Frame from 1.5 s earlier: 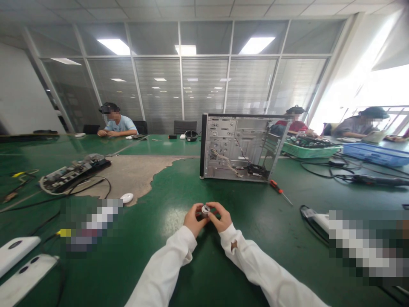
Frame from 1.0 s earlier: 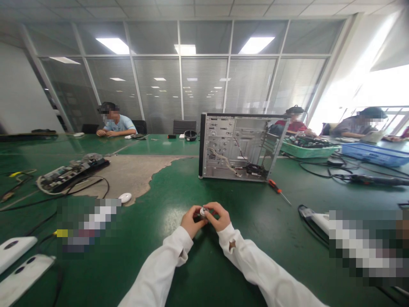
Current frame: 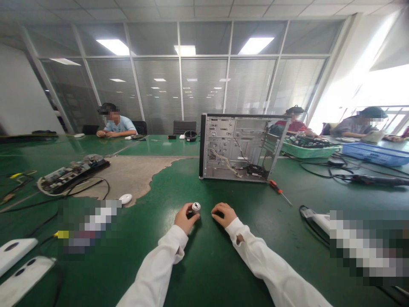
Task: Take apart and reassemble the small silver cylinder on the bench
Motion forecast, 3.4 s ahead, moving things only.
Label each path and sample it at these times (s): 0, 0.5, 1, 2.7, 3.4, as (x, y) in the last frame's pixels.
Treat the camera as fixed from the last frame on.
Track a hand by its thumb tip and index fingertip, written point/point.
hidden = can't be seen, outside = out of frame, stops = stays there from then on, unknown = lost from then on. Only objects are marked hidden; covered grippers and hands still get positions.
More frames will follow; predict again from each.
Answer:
small silver cylinder: (195, 209) (196, 211) (196, 210) hidden (353, 270)
left hand: (198, 216)/(196, 206) (193, 219)/(196, 206) (191, 219)/(196, 206) (199, 221)/(204, 218) (198, 221)/(204, 218)
right hand: (214, 215)/(213, 214) (223, 216)/(215, 211) (223, 215)/(215, 211) (342, 256)/(342, 242) (220, 223)/(215, 226)

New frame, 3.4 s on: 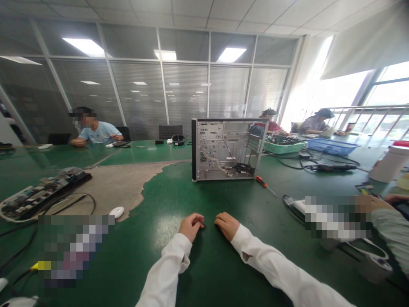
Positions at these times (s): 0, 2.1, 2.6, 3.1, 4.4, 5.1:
small silver cylinder: (374, 269) hidden hidden hidden (197, 211) (199, 213)

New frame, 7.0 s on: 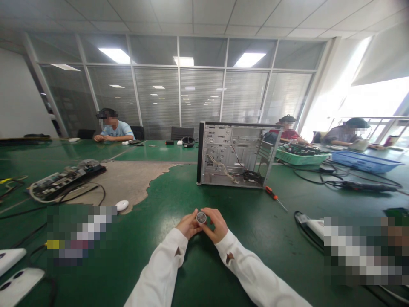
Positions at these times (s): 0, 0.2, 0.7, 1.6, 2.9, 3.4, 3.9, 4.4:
small silver cylinder: (201, 218) (204, 216) (209, 212) (207, 215) (204, 212) (198, 213) (204, 218) (202, 218)
left hand: (197, 210)/(201, 215) (193, 207)/(203, 217) (193, 208)/(206, 217) (201, 210)/(210, 217) (202, 210)/(204, 213) (203, 221)/(196, 204) (204, 228)/(203, 206) (205, 224)/(205, 215)
right hand: (204, 224)/(201, 211) (204, 222)/(204, 211) (209, 213)/(212, 208) (206, 222)/(207, 208) (206, 221)/(207, 207) (207, 226)/(204, 210) (211, 225)/(205, 211) (210, 218)/(204, 213)

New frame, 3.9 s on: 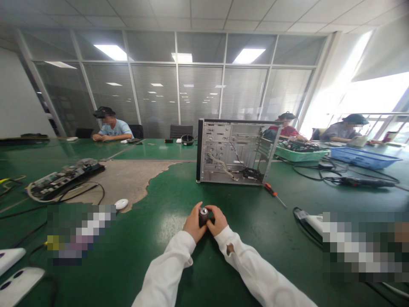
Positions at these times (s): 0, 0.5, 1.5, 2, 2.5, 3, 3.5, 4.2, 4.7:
left hand: (204, 225)/(202, 204) (205, 221)/(205, 213) (203, 219)/(201, 210) (201, 219)/(198, 209) (196, 222)/(198, 210) stops
right hand: (211, 222)/(205, 209) (210, 216)/(204, 210) (220, 214)/(212, 209) (221, 220)/(214, 219) (231, 217)/(227, 218) (231, 217)/(228, 218) (225, 220)/(220, 218) (224, 220)/(218, 220) (222, 221)/(216, 223)

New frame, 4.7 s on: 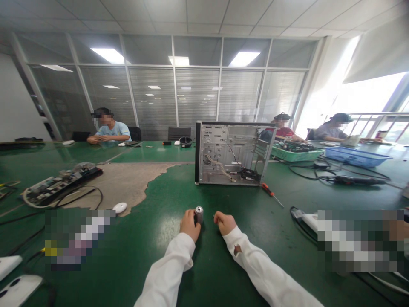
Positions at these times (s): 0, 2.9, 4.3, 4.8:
small silver cylinder: (199, 214) hidden (369, 289) (369, 289)
left hand: (196, 223)/(197, 212) (198, 225)/(205, 222) stops

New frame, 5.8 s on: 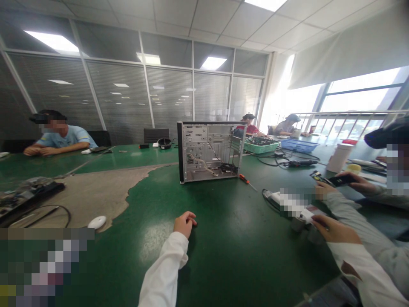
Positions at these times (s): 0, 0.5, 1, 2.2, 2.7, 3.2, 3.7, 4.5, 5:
small silver cylinder: (316, 235) (316, 235) (316, 235) (316, 235) (316, 235) (316, 235) (319, 234) (189, 212) (190, 210)
left hand: (190, 221)/(196, 218) (189, 221)/(196, 218) (189, 222)/(196, 218) (190, 222)/(196, 218) (189, 221)/(196, 218) (190, 221)/(196, 218) (190, 221)/(196, 218) (187, 221)/(188, 210) (191, 214)/(191, 205)
right hand: (316, 222)/(314, 220) (317, 226)/(324, 226) stops

